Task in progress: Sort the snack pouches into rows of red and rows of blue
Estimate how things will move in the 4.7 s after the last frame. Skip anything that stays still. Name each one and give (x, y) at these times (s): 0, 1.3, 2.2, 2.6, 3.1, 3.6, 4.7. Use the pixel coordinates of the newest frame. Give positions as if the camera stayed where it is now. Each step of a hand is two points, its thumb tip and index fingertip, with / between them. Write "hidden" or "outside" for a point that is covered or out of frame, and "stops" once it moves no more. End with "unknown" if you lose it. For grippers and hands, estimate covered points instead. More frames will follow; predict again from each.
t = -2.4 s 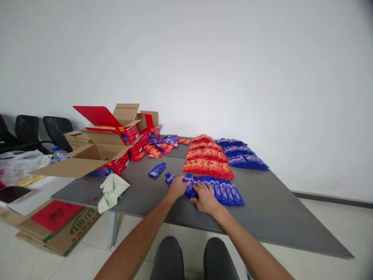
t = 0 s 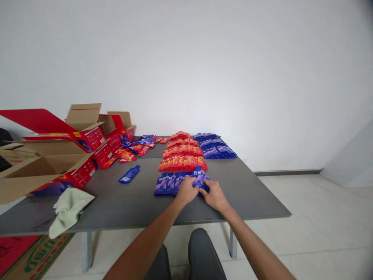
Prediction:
blue snack pouch: (199, 179) (195, 182) (207, 183) (207, 183) (207, 183) (207, 183) hidden
blue snack pouch: (129, 174) (129, 174) (131, 171) (134, 169) (153, 169) (188, 177) (196, 183)
left hand: (197, 186)/(199, 180) (193, 187)/(193, 177) (129, 178)/(129, 176) (124, 173)/(128, 173) (152, 178)/(151, 175) (187, 187)/(187, 184) (196, 193)/(193, 186)
right hand: (201, 189)/(201, 181) (197, 185)/(194, 177) (141, 181)/(139, 177) (139, 177)/(138, 175) (154, 177)/(157, 170) (189, 190)/(191, 178) (198, 191)/(199, 183)

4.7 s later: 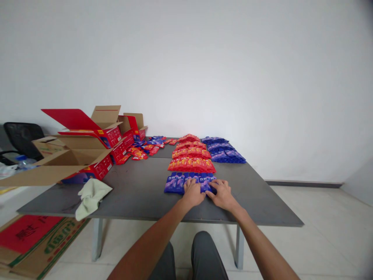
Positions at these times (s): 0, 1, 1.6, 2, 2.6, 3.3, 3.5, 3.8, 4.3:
heap of red and blue snack pouches: (145, 149) (145, 149) (145, 149) (145, 149) (148, 148) (150, 152) (149, 153) (146, 157) (140, 162)
left hand: (205, 193)/(202, 187) (147, 163)/(146, 155) (148, 147)/(144, 142) (140, 144)/(132, 143) (143, 138)/(138, 135) (146, 141)/(143, 139) (145, 143)/(142, 141) (142, 146)/(139, 145) (136, 147)/(134, 151)
right hand: (207, 191)/(208, 184) (155, 160)/(156, 156) (152, 146)/(152, 144) (150, 139)/(151, 138) (152, 132)/(154, 131) (150, 137)/(153, 137) (149, 138)/(153, 138) (146, 140)/(150, 140) (140, 146)/(144, 145)

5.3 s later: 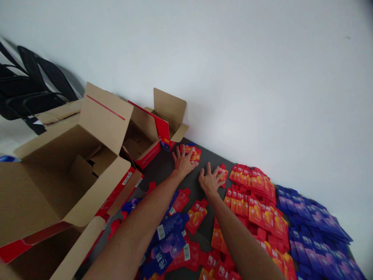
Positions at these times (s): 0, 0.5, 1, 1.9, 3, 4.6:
small bunch of red and blue snack pouches: (191, 153) (190, 158) (192, 167) (188, 174) (162, 236) hidden
red snack pouch: (222, 175) (206, 171) (201, 178) hidden hidden hidden
left hand: (198, 164)/(192, 149) (192, 172)/(190, 163) (191, 161)/(187, 152) (193, 178)/(192, 167) (153, 264)/(157, 238) (142, 255)/(140, 240)
right hand: (204, 170)/(211, 163) (198, 179)/(202, 168) (192, 181)/(203, 173) (191, 183)/(195, 171) unknown

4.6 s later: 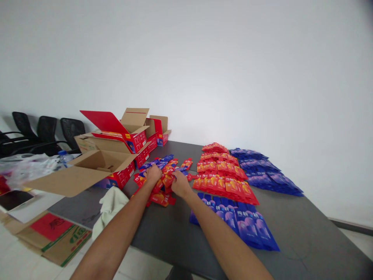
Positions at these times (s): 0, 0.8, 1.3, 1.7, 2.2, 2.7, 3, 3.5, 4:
blue snack pouch: hidden (188, 182) (224, 207) (239, 220) (239, 224) hidden hidden hidden hidden
blue snack pouch: hidden hidden (181, 174) (181, 174) (181, 174) (181, 174) (181, 174) (176, 170) (179, 183)
right hand: (175, 181)/(170, 176) (191, 193)/(192, 184) (228, 225)/(227, 208) (246, 241)/(245, 221) (242, 239)/(243, 222) (205, 198)/(202, 194) (192, 188)/(190, 186) (189, 188)/(187, 189) (189, 186)/(188, 181)

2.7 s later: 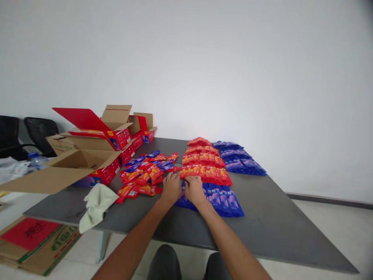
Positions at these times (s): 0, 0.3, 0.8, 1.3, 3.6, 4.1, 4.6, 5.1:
blue snack pouch: (166, 166) (166, 166) (162, 163) (164, 173) (202, 195) (204, 200) (201, 199) hidden
left hand: (179, 184)/(181, 178) (166, 169)/(166, 168) (160, 169)/(161, 170) (155, 168)/(161, 167) unknown
right hand: (187, 183)/(184, 181) (176, 176)/(175, 176) (173, 177)/(172, 178) (173, 175)/(172, 171) (206, 199)/(207, 191) (206, 208)/(206, 195) (201, 201)/(201, 193) (174, 185)/(172, 185)

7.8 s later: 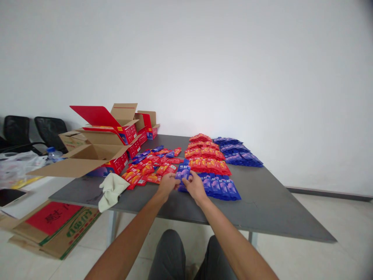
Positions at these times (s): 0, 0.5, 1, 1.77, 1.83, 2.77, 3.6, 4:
blue snack pouch: (183, 174) (194, 182) (199, 186) (196, 185) (196, 184) hidden hidden hidden
blue snack pouch: hidden hidden hidden hidden hidden (168, 152) (170, 154) (183, 170)
left hand: (181, 180)/(180, 178) (192, 181)/(188, 175) (197, 187)/(196, 187) (187, 188)/(194, 182) (186, 187)/(193, 181) (167, 156)/(169, 154) (169, 157)/(169, 155) (180, 175)/(181, 169)
right hand: (183, 178)/(185, 173) (202, 191)/(201, 178) (200, 193)/(201, 183) (199, 193)/(200, 180) (197, 191)/(198, 178) (173, 155)/(173, 155) (175, 158)/(174, 159) (185, 177)/(186, 170)

